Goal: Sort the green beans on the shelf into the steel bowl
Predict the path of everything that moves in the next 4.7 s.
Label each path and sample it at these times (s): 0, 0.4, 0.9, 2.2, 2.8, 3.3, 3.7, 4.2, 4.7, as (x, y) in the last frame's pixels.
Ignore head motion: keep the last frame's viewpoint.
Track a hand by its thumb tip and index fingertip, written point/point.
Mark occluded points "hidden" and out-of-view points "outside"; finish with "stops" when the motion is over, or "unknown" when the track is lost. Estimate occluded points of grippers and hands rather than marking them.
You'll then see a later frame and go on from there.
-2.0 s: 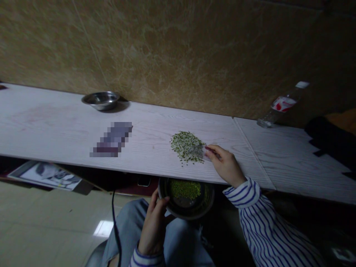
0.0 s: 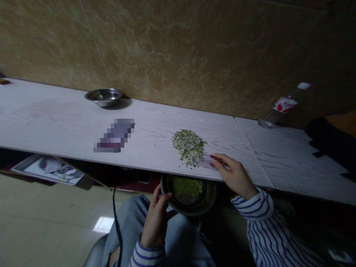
steel bowl with green beans: (188, 195) (189, 194) (189, 194) (187, 194) (184, 193) (187, 195) (191, 200) (185, 202) (192, 203)
clear plastic protractor scraper: (205, 159) (203, 159) (202, 164) (198, 158) (187, 160) (188, 168) (200, 162) (214, 161) (212, 159)
left hand: (170, 192)/(166, 179) (170, 192)/(166, 179) (170, 192)/(167, 180) (168, 192)/(164, 179) (165, 192)/(161, 179) (168, 192)/(165, 180) (170, 200)/(167, 187) (168, 205)/(162, 190) (172, 204)/(168, 192)
right hand: (213, 161)/(209, 156) (212, 161)/(207, 156) (211, 163)/(206, 158) (205, 161)/(202, 156) (198, 160)/(193, 155) (197, 167)/(192, 162) (210, 163)/(207, 158) (222, 162)/(219, 156) (219, 161)/(216, 155)

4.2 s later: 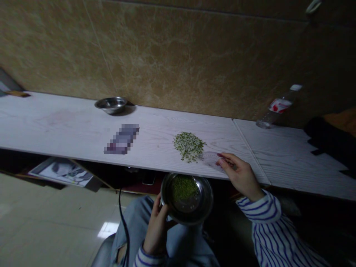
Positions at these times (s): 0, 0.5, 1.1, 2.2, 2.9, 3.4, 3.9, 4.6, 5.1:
clear plastic protractor scraper: (211, 159) (210, 158) (187, 158) (195, 142) (192, 149) (191, 152) (191, 154) stops
right hand: (219, 160)/(216, 154) (217, 159)/(214, 154) (194, 161)/(191, 155) (201, 143)/(198, 140) (200, 150)/(197, 147) (199, 152)/(196, 150) (200, 154)/(196, 151) stops

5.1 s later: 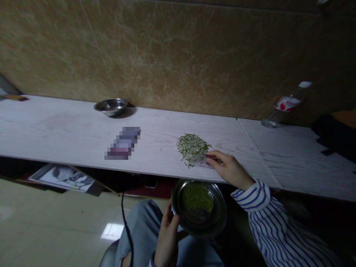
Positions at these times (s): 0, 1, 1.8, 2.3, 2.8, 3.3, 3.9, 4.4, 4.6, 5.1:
steel bowl with green beans: (199, 208) (198, 208) (192, 205) (185, 202) (184, 201) (181, 201) (179, 200) (179, 198) (181, 198) (186, 204)
clear plastic protractor scraper: (199, 159) (206, 162) (200, 163) (196, 158) (195, 156) (193, 155) (189, 155) (185, 162) (186, 165) (200, 167)
left hand: (178, 209)/(174, 197) (178, 209)/(172, 198) (174, 208)/(168, 196) (169, 208)/(162, 194) (168, 208)/(162, 194) (166, 210)/(160, 195) (163, 208)/(157, 194) (162, 204)/(155, 190) (164, 204)/(158, 190) (171, 212)/(166, 196)
right hand: (208, 160)/(204, 156) (215, 163)/(212, 159) (209, 163)/(206, 159) (204, 160)/(200, 156) (203, 158)/(200, 153) (200, 156)/(196, 152) (196, 156)/(192, 152) (194, 160)/(189, 156) (195, 165)/(190, 160) (209, 168)/(205, 162)

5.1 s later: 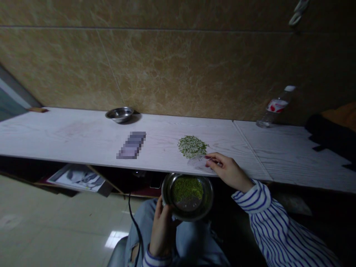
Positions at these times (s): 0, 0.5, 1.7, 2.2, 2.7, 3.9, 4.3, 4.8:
steel bowl with green beans: (187, 196) hidden (195, 197) (203, 192) stops
clear plastic protractor scraper: (199, 162) (214, 162) (211, 142) (216, 138) (214, 143) (211, 152) (211, 153) (212, 148)
right hand: (206, 163)/(202, 159) (222, 163)/(218, 158) (216, 143)/(214, 140) (221, 137)/(221, 137) (217, 142)/(218, 142) (211, 151)/(213, 150) (211, 153)/(212, 151) (213, 147)/(213, 146)

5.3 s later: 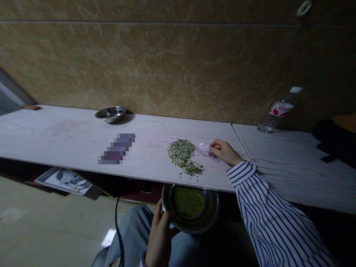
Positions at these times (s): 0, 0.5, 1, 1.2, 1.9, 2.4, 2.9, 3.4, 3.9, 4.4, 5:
clear plastic protractor scraper: (206, 151) (206, 156) (208, 144) (206, 145) (205, 155) (204, 160) (201, 163) (199, 165) (200, 167) (209, 174) (205, 176)
left hand: (172, 209)/(166, 193) (171, 209)/(166, 194) (170, 209)/(167, 196) (170, 210)/(167, 196) (171, 218)/(168, 202) stops
right hand: (209, 149)/(211, 149) (209, 153)/(212, 153) (211, 140)/(212, 139) (210, 144)/(210, 142) (209, 154)/(209, 153) (208, 158)/(208, 156) (207, 163)/(206, 160) (205, 166)/(203, 163) (205, 166)/(205, 163) (216, 175)/(214, 171) (212, 177)/(209, 172)

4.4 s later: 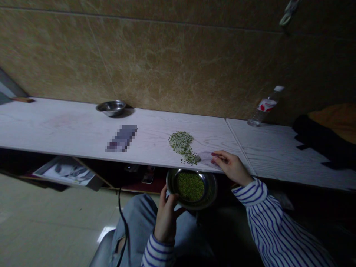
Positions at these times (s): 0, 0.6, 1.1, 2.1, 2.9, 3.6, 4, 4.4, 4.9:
clear plastic protractor scraper: (206, 158) (203, 160) (200, 159) (196, 159) (196, 159) (195, 159) (195, 158) (197, 158) (194, 158)
right hand: (213, 158)/(211, 155) (209, 160)/(206, 157) (206, 159)/(204, 156) (204, 160)/(201, 157) (203, 159)/(200, 156) (203, 159)/(200, 156) (202, 158)/(200, 155) (204, 157)/(201, 154) (201, 158)/(198, 155)

